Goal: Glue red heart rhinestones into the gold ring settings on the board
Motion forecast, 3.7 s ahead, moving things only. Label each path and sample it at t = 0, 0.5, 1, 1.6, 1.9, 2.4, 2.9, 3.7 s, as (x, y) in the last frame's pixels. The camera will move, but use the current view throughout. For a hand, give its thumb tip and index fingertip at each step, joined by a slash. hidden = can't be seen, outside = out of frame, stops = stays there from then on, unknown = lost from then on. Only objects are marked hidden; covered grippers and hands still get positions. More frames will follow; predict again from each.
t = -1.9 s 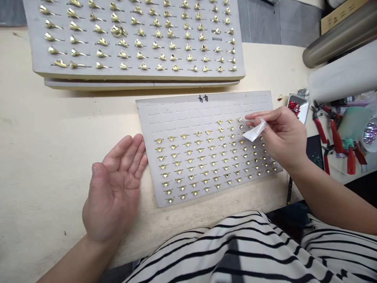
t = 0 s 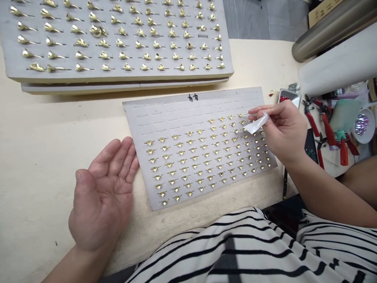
white plastic glue cone: (256, 125) (254, 124) (254, 124) (264, 124) (266, 123) stops
left hand: (70, 166)/(118, 143) (66, 167)/(118, 142) (70, 166)/(119, 142) (58, 169)/(118, 142) (58, 169)/(118, 143) (64, 167)/(120, 142) (65, 167)/(118, 142) (52, 169)/(119, 142)
right hand: (258, 115)/(259, 117) (255, 116)/(256, 117) (256, 115)/(258, 117) (268, 115)/(272, 115) (270, 114)/(274, 114) (266, 114)/(269, 115) stops

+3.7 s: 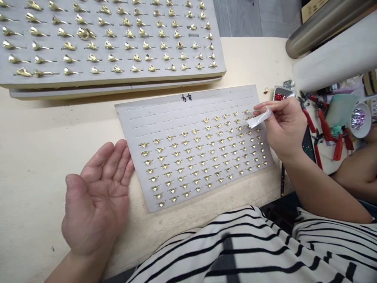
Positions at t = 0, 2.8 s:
white plastic glue cone: (259, 119) (318, 108)
right hand: (262, 110)/(265, 112) (302, 112)/(299, 108)

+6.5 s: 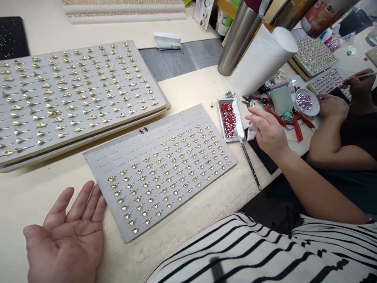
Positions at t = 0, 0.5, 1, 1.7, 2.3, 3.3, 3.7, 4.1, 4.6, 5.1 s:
white plastic glue cone: (252, 132) (251, 113) hidden hidden hidden (239, 111) stops
left hand: (31, 218)/(72, 188) outside/(33, 210) unknown
right hand: (253, 124)/(242, 116) (256, 110)/(247, 103) (234, 122)/(229, 118) (224, 118)/(226, 115) (211, 118)/(215, 116) (200, 124)/(200, 125) (203, 122)/(200, 122) (201, 124)/(196, 123) (199, 125)/(197, 126) (200, 124)/(199, 126)

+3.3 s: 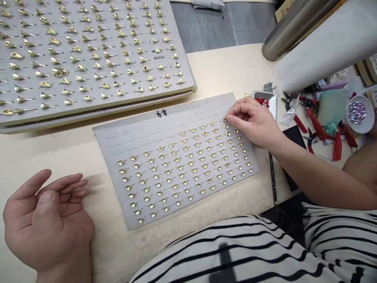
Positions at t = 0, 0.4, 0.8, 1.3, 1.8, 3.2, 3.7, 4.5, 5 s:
red heart rhinestone: hidden (232, 117) (227, 117) (224, 119) (225, 119) (225, 120) (225, 120) (224, 119) hidden
right hand: (228, 118)/(228, 119) (234, 116)/(230, 116) (231, 119)/(224, 116) (227, 119)/(224, 120) (228, 119)/(226, 120) (234, 121)/(224, 121) (235, 120)/(225, 120) (226, 118)/(224, 119) (261, 111)/(263, 113)

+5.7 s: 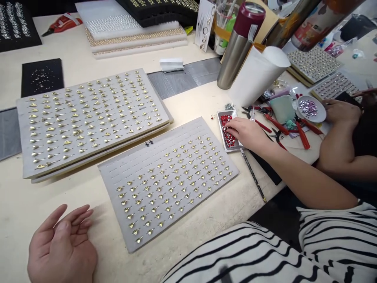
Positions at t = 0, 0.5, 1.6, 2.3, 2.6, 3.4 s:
right hand: (227, 130)/(222, 128) (232, 119)/(229, 121) (234, 113)/(227, 114) (229, 118)/(224, 119) (232, 118)/(227, 118) (244, 129)/(242, 131)

